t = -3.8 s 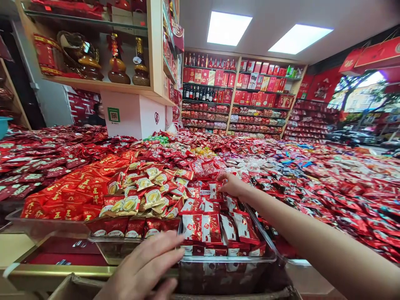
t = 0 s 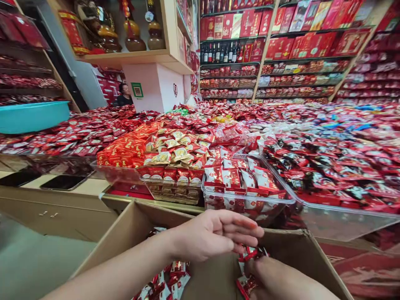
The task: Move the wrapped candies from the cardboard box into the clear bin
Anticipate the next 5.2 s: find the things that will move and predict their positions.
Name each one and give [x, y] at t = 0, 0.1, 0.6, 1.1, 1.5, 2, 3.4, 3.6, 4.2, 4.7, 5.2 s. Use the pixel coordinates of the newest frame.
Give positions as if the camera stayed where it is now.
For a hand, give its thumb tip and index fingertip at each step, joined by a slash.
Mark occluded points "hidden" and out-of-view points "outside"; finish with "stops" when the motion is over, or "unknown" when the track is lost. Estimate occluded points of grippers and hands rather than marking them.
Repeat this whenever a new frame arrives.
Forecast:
small stack of red and white candy packets: hidden hidden hidden [188, 262] [211, 248] [226, 270] [246, 138] [239, 141] hidden hidden hidden
left hand: [246, 252]/[267, 232] [238, 244]/[254, 219] [229, 234]/[237, 238] [191, 272]/[198, 248] [214, 244]/[216, 224] [224, 263]/[223, 235] [183, 206]/[182, 212] stops

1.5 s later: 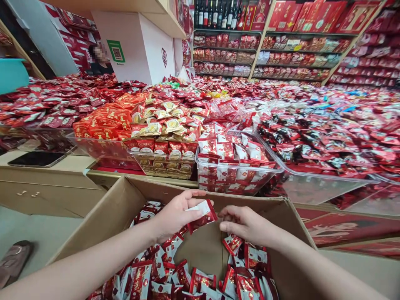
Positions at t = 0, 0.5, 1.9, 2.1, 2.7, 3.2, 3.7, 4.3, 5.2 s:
small stack of red and white candy packets: [201, 214] [215, 230] [240, 113] [233, 116] hidden hidden hidden hidden hidden
left hand: [204, 210]/[207, 194] [214, 223]/[213, 202] [174, 180]/[173, 186] stops
right hand: [223, 227]/[221, 225] [228, 215]/[213, 208] [242, 117]/[237, 114] [232, 124]/[231, 123] [239, 127]/[233, 127] [235, 133]/[234, 136] [239, 133]/[237, 136] [235, 135]/[237, 137] [242, 146]/[238, 147]

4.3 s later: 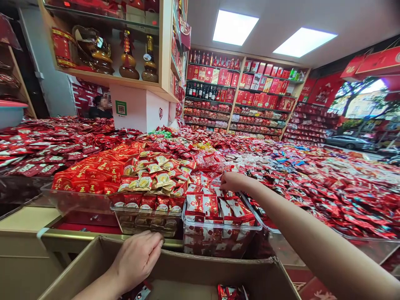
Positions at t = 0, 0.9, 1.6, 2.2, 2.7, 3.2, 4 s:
left hand: [160, 242]/[158, 251] [160, 243]/[158, 250] [168, 233]/[174, 227] [240, 227]/[235, 223] [238, 233]/[232, 222] [241, 228]/[234, 218] outside
right hand: [222, 189]/[224, 190] [229, 202]/[226, 202] [234, 204]/[234, 200] [240, 203]/[241, 204] [241, 212]/[241, 205] [247, 209]/[244, 205] outside

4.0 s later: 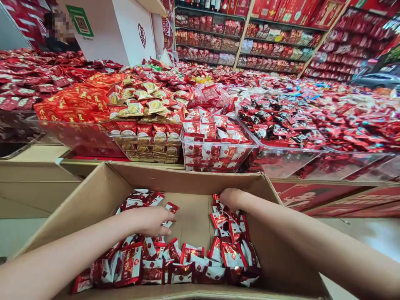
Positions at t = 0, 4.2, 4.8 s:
right hand: [233, 213]/[227, 206] [216, 124]/[217, 126] [219, 118]/[218, 121]

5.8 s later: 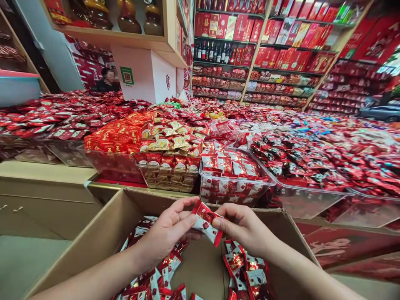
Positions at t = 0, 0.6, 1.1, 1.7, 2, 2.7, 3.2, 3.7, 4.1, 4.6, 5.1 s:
red and white candy packet: [207, 223] [200, 233] [239, 133] [233, 140] [231, 141] [232, 143] [231, 146] [229, 148] hidden hidden hidden
left hand: [199, 218]/[201, 202] [196, 226]/[200, 207] [171, 191]/[174, 192] [171, 191]/[172, 197] [170, 191]/[173, 196] [171, 190]/[171, 198] [171, 190]/[172, 197] [171, 190]/[171, 197] [172, 191]/[172, 197] [171, 196]/[172, 202] [195, 209]/[202, 195]
right hand: [214, 221]/[215, 229] [209, 234]/[209, 234] [245, 138]/[244, 139] [236, 146]/[233, 144] [236, 146]/[234, 143] [233, 145]/[234, 144] [234, 150]/[236, 150] [238, 149]/[231, 149] [211, 201]/[204, 203] [235, 264]/[225, 251] [213, 246]/[211, 237]

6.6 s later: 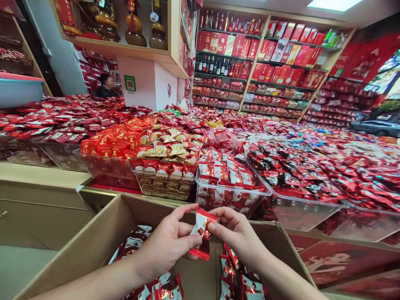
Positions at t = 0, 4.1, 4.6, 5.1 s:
red and white candy packet: [202, 233] [256, 183] stops
right hand: [209, 225]/[207, 220] [267, 183]/[261, 181] [264, 178]/[256, 177] [248, 291]/[242, 283]

